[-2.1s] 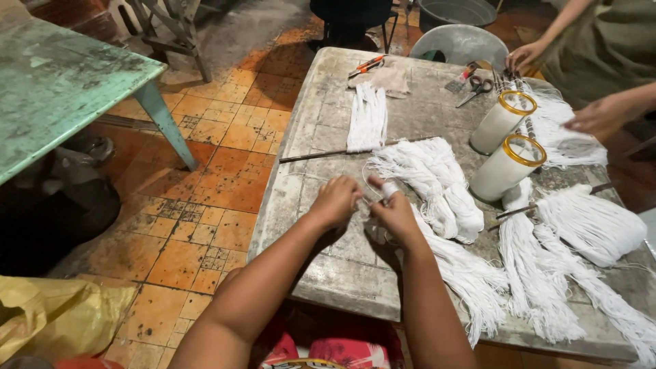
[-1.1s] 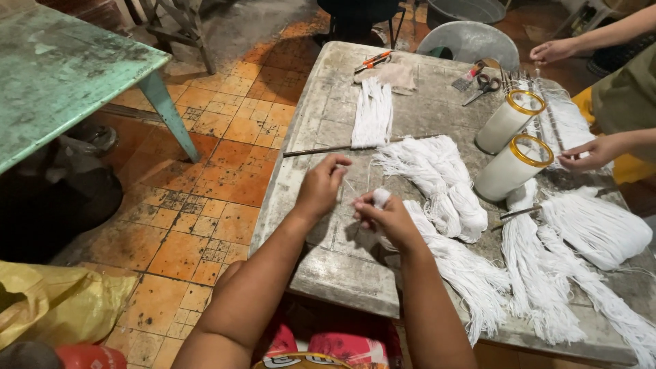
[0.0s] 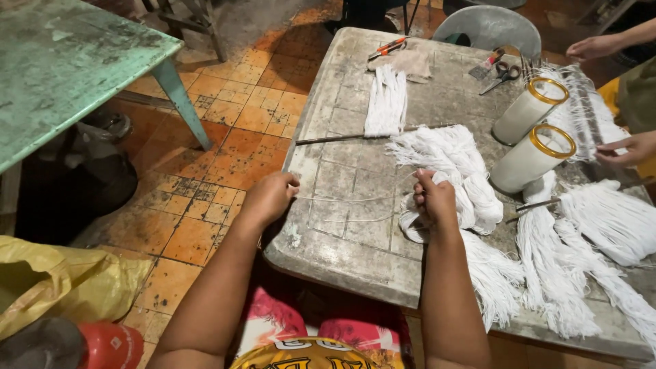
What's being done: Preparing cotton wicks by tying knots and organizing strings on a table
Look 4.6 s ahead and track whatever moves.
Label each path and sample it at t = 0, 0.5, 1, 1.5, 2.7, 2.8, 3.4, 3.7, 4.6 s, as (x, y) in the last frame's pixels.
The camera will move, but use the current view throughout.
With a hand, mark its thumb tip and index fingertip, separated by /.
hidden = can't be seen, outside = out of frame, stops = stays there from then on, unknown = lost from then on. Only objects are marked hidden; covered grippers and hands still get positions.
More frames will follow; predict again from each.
small bunch of white cotton wick strings: (412, 217) (411, 218) (410, 219) (416, 209) (383, 219) (398, 184) (416, 184) (416, 186) (461, 214)
left hand: (297, 195)/(299, 191) (297, 203)/(296, 199) (330, 222)/(325, 218) (297, 188)/(290, 182) (389, 196)/(387, 189) (378, 170)/(374, 168) (385, 176)/(385, 178) (384, 178)/(383, 174) (401, 211)/(399, 209)
right hand: (418, 170)/(415, 176) (418, 169)/(415, 174) (415, 169)/(412, 174) (436, 163)/(437, 164) (371, 185)/(359, 174) (381, 177)/(379, 177) (386, 176)/(389, 174) (392, 174)/(390, 179) (508, 165)/(506, 163)

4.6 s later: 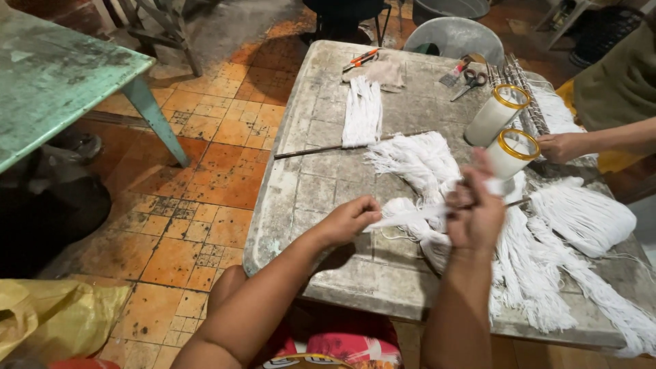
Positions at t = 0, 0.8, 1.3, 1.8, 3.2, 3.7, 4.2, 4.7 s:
small bunch of white cotton wick strings: (436, 216) (392, 206) (401, 191) (386, 197) (429, 207) (386, 216) (391, 217) (391, 210)
left hand: (380, 216)/(378, 214) (356, 196)/(354, 193) (231, 124)/(232, 133) (355, 188)/(355, 187) (158, 145)/(164, 142) (390, 185)/(399, 183) (342, 215)/(336, 220) (271, 209)/(271, 207)
right hand: (475, 167)/(473, 165) (379, 186)/(382, 173) (379, 190)/(386, 181) (352, 195)/(353, 194) (482, 190)/(459, 192) (363, 230)/(364, 229) (393, 190)/(394, 195) (405, 186)/(408, 194)

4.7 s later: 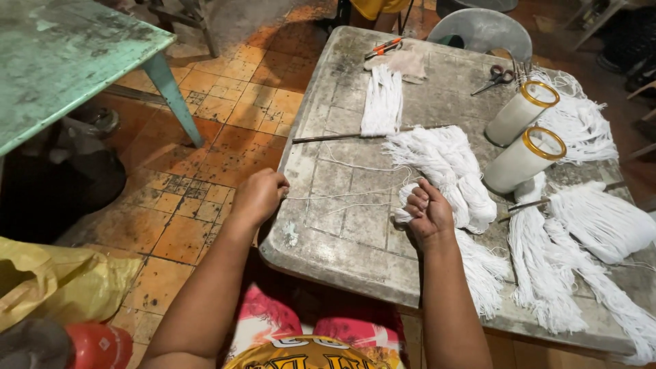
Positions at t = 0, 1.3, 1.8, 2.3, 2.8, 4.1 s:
left hand: (286, 194)/(286, 192) (328, 212)/(326, 210) (276, 178)/(270, 175) (383, 179)/(392, 179) (380, 192)/(380, 188) (379, 189)/(378, 186)
right hand: (421, 180)/(424, 188) (425, 182)/(424, 185) (427, 180)/(426, 179) (371, 197)/(374, 193) (379, 186)/(381, 185) (384, 187)/(388, 184)

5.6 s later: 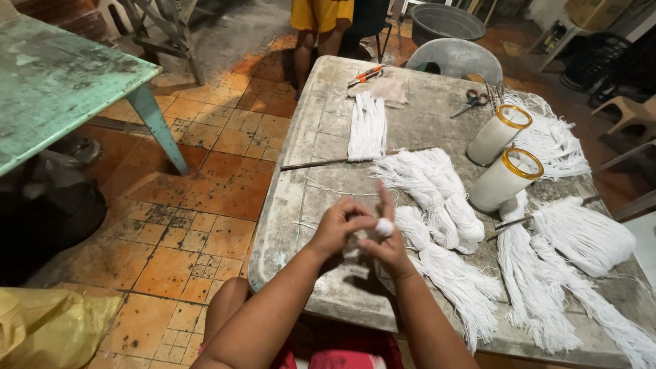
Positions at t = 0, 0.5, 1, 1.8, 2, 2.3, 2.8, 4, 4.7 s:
small bunch of white cotton wick strings: (383, 228) (448, 256) (412, 237) (391, 242) (385, 243) (382, 241) (380, 240) (393, 226) (391, 227)
left hand: (378, 225)/(375, 218) (352, 201)/(352, 198) (344, 196)/(342, 193) (366, 208)/(360, 204) (372, 203)/(367, 200) (374, 205)/(371, 204) (382, 202)/(379, 204) (290, 206)/(290, 203) (322, 215)/(319, 213)
right hand: (352, 247)/(382, 185) (533, 241)/(537, 208) (453, 200)/(452, 184) (399, 200)/(397, 194) (392, 200)/(380, 205) (383, 204)/(379, 209) (393, 197)/(386, 204) (428, 191)/(423, 195) (425, 191)/(420, 195)

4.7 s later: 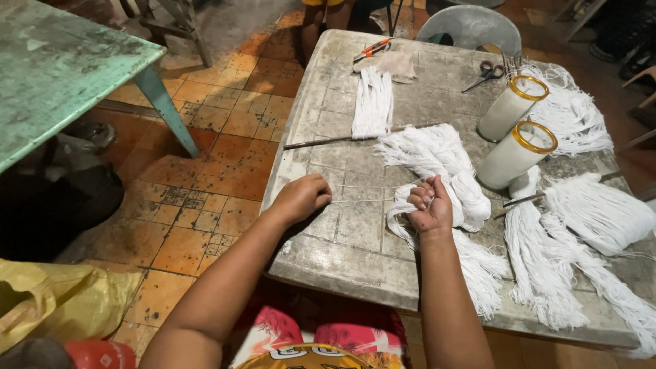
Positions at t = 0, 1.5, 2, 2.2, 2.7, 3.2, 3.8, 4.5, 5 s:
small bunch of white cotton wick strings: (401, 211) (408, 198) (419, 195) (420, 195) (381, 225) (414, 195) (420, 196) (400, 213) (443, 216)
left hand: (330, 200)/(327, 198) (400, 194)/(402, 187) (399, 196)/(396, 190) (398, 193)/(395, 187) (402, 212)/(401, 205) (388, 184)/(386, 181) (393, 188)/(392, 183) (397, 194)/(397, 188) (400, 207)/(402, 199)
right hand: (438, 174)/(432, 178) (388, 190)/(388, 193) (396, 189)/(395, 189) (396, 190)/(395, 191) (385, 196)/(377, 186) (394, 190)/(392, 193) (398, 188)/(399, 187) (417, 186)/(403, 169) (478, 178)/(473, 170)

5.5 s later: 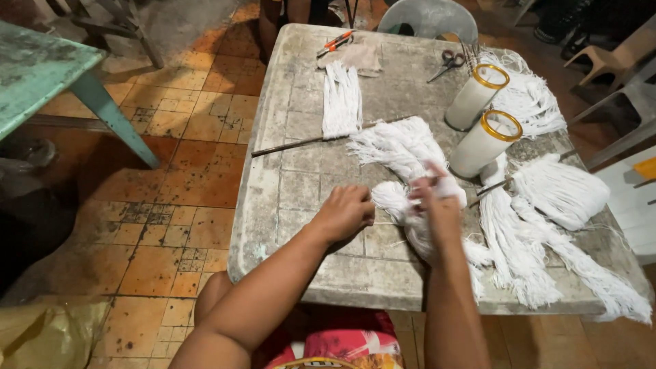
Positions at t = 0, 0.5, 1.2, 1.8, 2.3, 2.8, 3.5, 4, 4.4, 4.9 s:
small bunch of white cotton wick strings: (420, 213) (419, 194) (365, 182) (363, 182) (371, 182) (412, 194) (413, 204) (397, 193) (380, 217) (378, 217)
left hand: (372, 225)/(369, 217) (240, 145)/(250, 166) (340, 172)/(338, 169) (342, 174)/(338, 173) (347, 178)/(347, 174) (213, 143)/(228, 144) (363, 144)/(361, 136) (349, 186)/(354, 194) (266, 221)/(261, 223) (317, 208)/(314, 205)
right hand: (418, 180)/(427, 164) (406, 183)/(404, 175) (335, 184)/(338, 174) (339, 181)/(337, 180) (349, 177)/(348, 171) (432, 158)/(429, 151) (387, 215)/(384, 213) (380, 170)/(377, 176) (388, 173)/(385, 178) (385, 174)/(381, 177)

